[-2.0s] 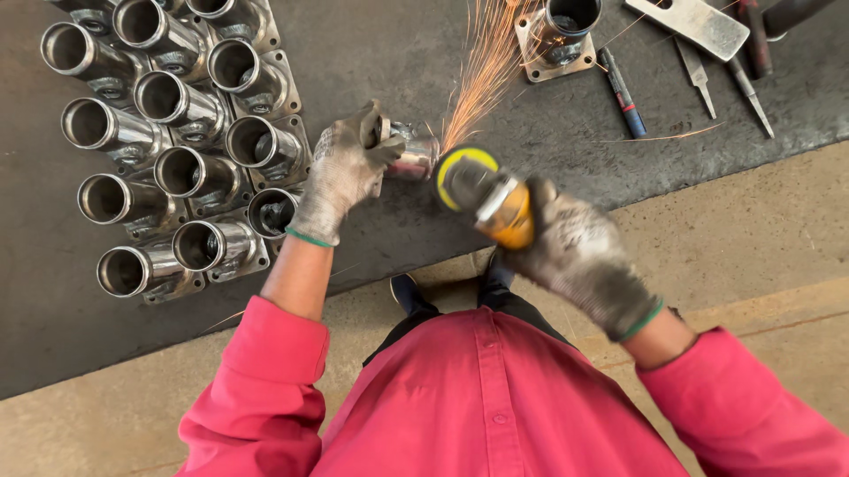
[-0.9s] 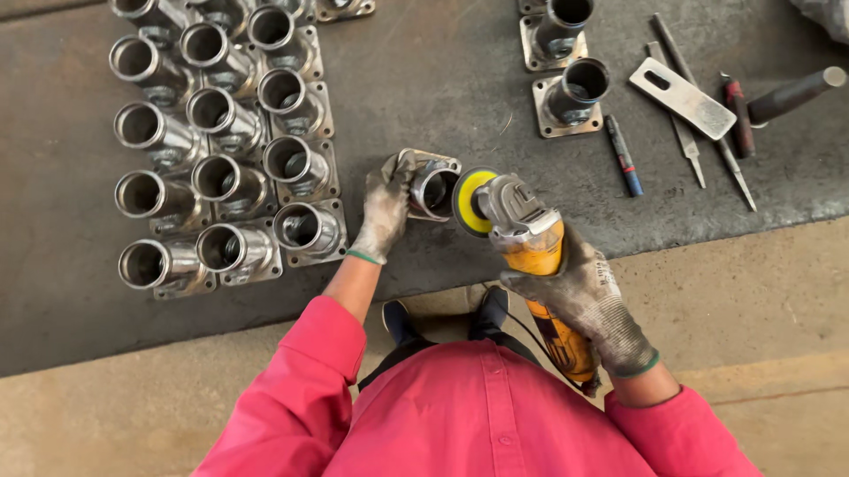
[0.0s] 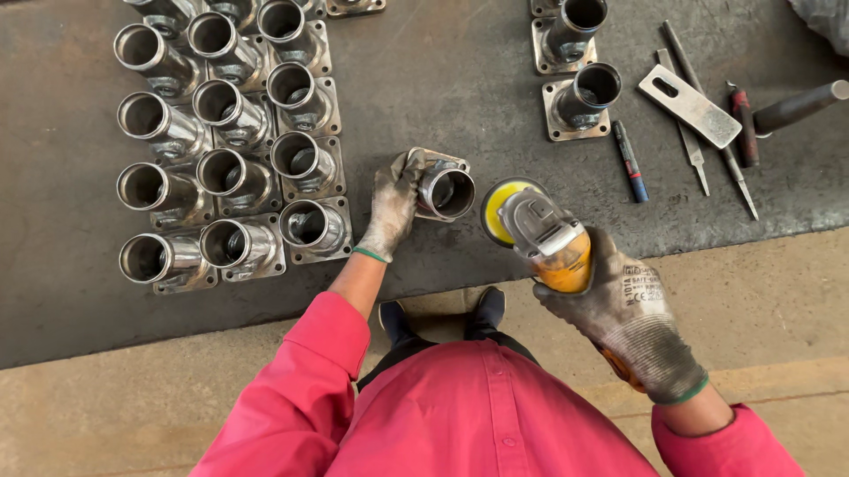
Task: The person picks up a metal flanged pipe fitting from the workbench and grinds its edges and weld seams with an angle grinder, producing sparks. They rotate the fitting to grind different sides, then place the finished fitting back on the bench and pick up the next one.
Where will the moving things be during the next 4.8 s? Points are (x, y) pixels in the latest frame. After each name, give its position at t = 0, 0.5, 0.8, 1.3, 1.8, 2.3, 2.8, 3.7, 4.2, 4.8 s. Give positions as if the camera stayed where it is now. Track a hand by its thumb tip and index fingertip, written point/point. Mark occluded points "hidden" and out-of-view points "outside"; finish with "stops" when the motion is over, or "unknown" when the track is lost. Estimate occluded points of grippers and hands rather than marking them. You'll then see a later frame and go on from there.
yellow angle grinder: (560, 257) (504, 248) (534, 231) (530, 270) (503, 259) (532, 238) (517, 285) (621, 219) (617, 211) (625, 214)
steel flanged pipe fitting: (442, 187) (439, 173) (434, 187) (439, 188) (441, 180) (432, 188) (436, 186) (413, 185) stops
left hand: (419, 154)/(427, 159) (420, 153)/(431, 155) (420, 154)/(430, 160) (417, 153)/(427, 159) (420, 155)/(430, 157) (419, 155)/(427, 158) (414, 152)/(425, 159) (418, 198)/(399, 140) (407, 141)/(383, 150) (448, 214)/(380, 172)
right hand: (537, 295)/(572, 233) (494, 291)/(513, 218) (516, 268)/(535, 199) (510, 310)/(531, 241) (498, 304)/(513, 232) (511, 275)/(533, 208) (487, 312)/(501, 256) (644, 229)/(602, 199) (641, 220)/(593, 197) (647, 225)/(598, 198)

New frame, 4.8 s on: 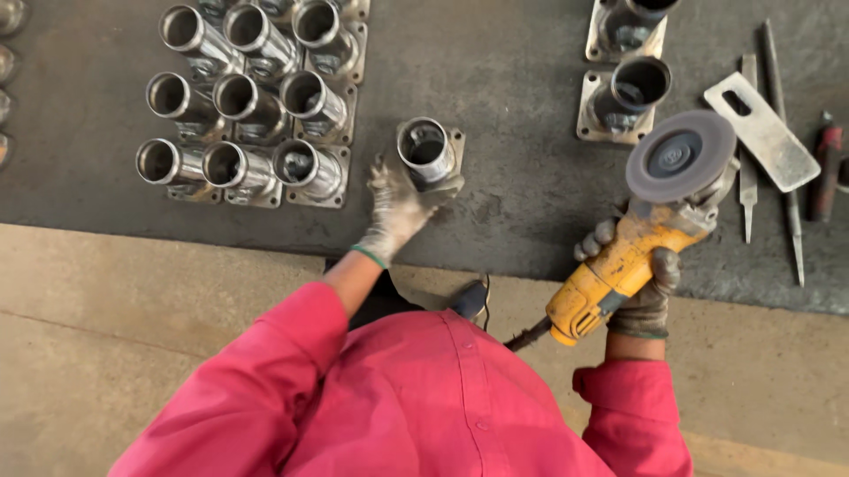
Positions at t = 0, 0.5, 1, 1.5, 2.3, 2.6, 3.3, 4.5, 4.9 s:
yellow angle grinder: (645, 238) (642, 251) (637, 251) (632, 244) (634, 243) (634, 243) (637, 241) (500, 243) (507, 252)
steel flanged pipe fitting: (428, 151) (426, 125) (431, 143) (430, 145) (449, 169) (449, 169) (452, 165) (462, 117) (460, 115)
left hand: (460, 192)/(402, 133) (443, 162)/(399, 90) (425, 175)/(418, 90) (396, 85)/(436, 100) (423, 124)/(462, 127) (424, 125)/(462, 127) (450, 148)/(466, 133) (412, 84)/(462, 95) (406, 82)/(450, 85)
right hand: (664, 256)/(622, 214) (665, 272)/(627, 226) (658, 270)/(624, 218) (657, 267)/(619, 215) (653, 257)/(617, 216) (651, 258)/(616, 214) (656, 257)/(619, 215) (466, 280)/(520, 213) (472, 287)/(527, 218)

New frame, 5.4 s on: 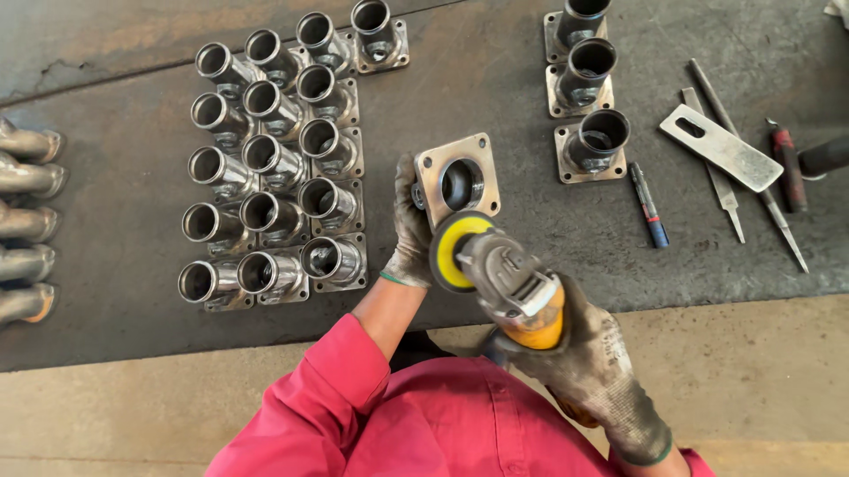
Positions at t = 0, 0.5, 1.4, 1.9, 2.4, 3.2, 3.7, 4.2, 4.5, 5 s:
yellow angle grinder: (525, 302) (531, 307) (535, 306) (527, 312) (529, 304) (536, 337) (613, 296) (569, 270) (555, 254) (559, 337)
steel flanged pipe fitting: (456, 180) (453, 177) (466, 182) (462, 183) (463, 172) (462, 172) (442, 192) (430, 215) (431, 223) (432, 201)
left hand: (403, 159)/(447, 158) (399, 156)/(437, 151) (411, 162)/(457, 160) (414, 168)/(450, 160) (415, 160)/(450, 153) (406, 157)/(448, 143) (479, 186)/(476, 162) (485, 219)/(477, 179) (490, 235)/(480, 191) (466, 198)/(460, 180)
right hand: (501, 347)/(535, 275) (508, 351)/(542, 275) (513, 346)/(554, 269) (501, 350)/(539, 273) (506, 350)/(534, 276) (519, 376)/(545, 303) (594, 314)/(602, 276) (536, 313)/(568, 245) (525, 302)/(559, 219) (531, 373)/(563, 298)

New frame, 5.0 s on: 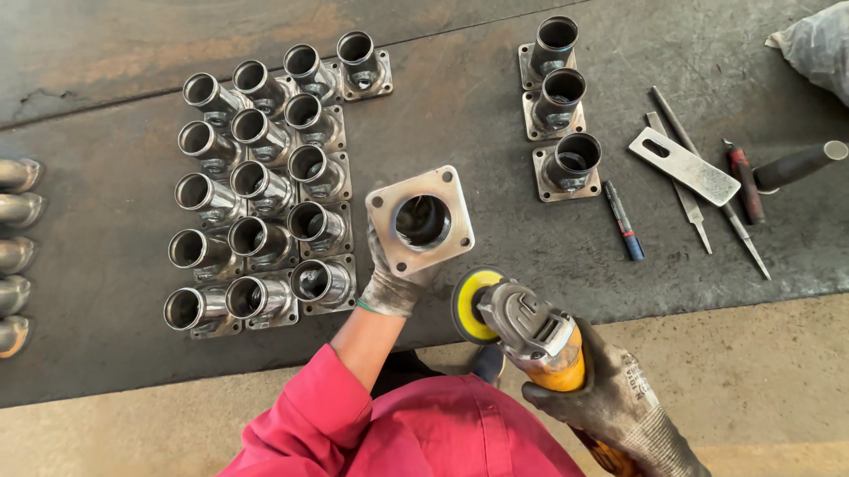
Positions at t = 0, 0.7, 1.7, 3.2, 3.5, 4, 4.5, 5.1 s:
yellow angle grinder: (547, 350) (564, 278) (506, 283) (628, 266) (635, 266) (633, 271) (634, 267) (618, 283)
steel flanged pipe fitting: (419, 221) (441, 241) (465, 204) (412, 252) (420, 245) (378, 118) (368, 117) (368, 117)
left hand: (452, 218)/(445, 200) (493, 248)/(471, 199) (422, 205)/(461, 198) (416, 266)/(425, 205) (420, 260)/(423, 223) (385, 113)/(396, 94) (445, 145)/(433, 133) (601, 177)/(567, 126)
right hand: (521, 387)/(549, 312) (529, 319)/(548, 260) (485, 336)/(510, 244) (656, 275)/(610, 247) (658, 274)/(613, 246) (655, 277)/(611, 240) (656, 272)/(614, 235) (648, 289)/(606, 246)

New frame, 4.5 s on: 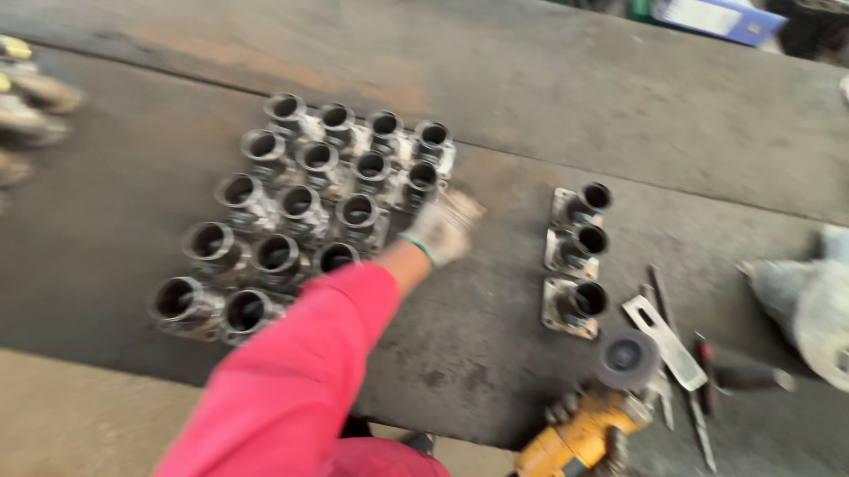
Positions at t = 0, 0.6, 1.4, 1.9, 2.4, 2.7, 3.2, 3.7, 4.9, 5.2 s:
yellow angle grinder: (597, 413) (580, 424) (581, 409) stops
steel flanged pipe fitting: (574, 305) (572, 300) (427, 317) (472, 326) (462, 324) (463, 323) (457, 317) (450, 316) (462, 320) (445, 317)
left hand: (467, 237)/(460, 222) (593, 321)/(577, 267) (436, 350)/(405, 283) (456, 335)/(482, 300) (428, 316)/(428, 298) (448, 319)/(439, 277) (441, 375)/(440, 305) (430, 342)/(444, 287) (450, 318)/(446, 295) (447, 292)/(441, 280)
right hand: (617, 426)/(585, 375) (608, 440)/(577, 383) (602, 423)/(567, 376) (596, 423)/(563, 370) (597, 424)/(564, 372) (596, 422)/(561, 372) (594, 424)/(560, 372) (593, 426)/(558, 372) (598, 428)/(564, 378) (596, 428)/(563, 378)

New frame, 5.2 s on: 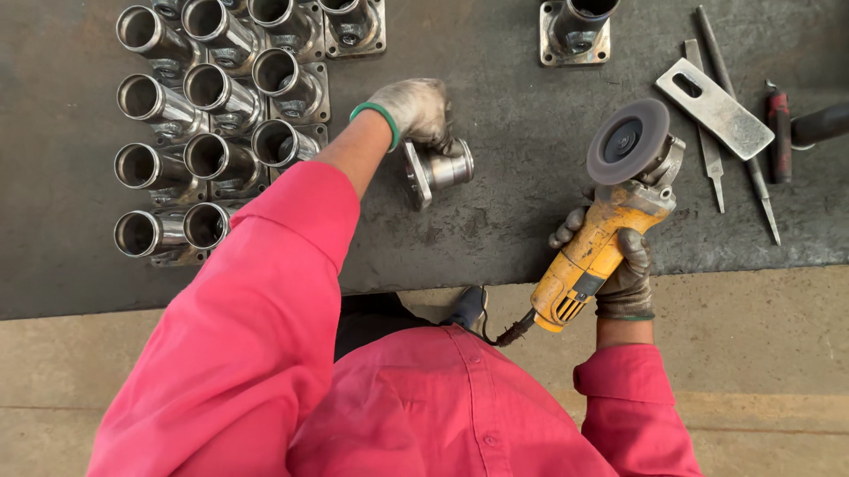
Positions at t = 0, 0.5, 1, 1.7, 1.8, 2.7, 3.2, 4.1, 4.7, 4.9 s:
yellow angle grinder: (610, 223) (607, 224) (574, 239) (541, 233) (538, 232) (536, 231) (530, 224) (534, 224) (517, 232) (508, 236)
steel flanged pipe fitting: (438, 170) (437, 169) (455, 202) (447, 202) (446, 201) (443, 209) (441, 209) (443, 203) (436, 204) (431, 206)
left hand: (438, 141)/(429, 130) (426, 82)/(409, 45) (428, 244)/(444, 177) (431, 247)/(430, 167) (439, 248)/(430, 164) (452, 258)/(437, 181) (449, 257)/(433, 187) (451, 256)/(428, 176) (450, 256)/(422, 168) (447, 257)/(420, 167)
right hand: (628, 236)/(588, 195) (621, 234)/(585, 192) (543, 253)/(573, 206) (518, 270)/(562, 219) (515, 270)/(561, 218) (515, 270)/(562, 225) (513, 267)/(561, 222) (509, 260)/(555, 218) (497, 268)/(544, 228) (488, 275)/(533, 229)

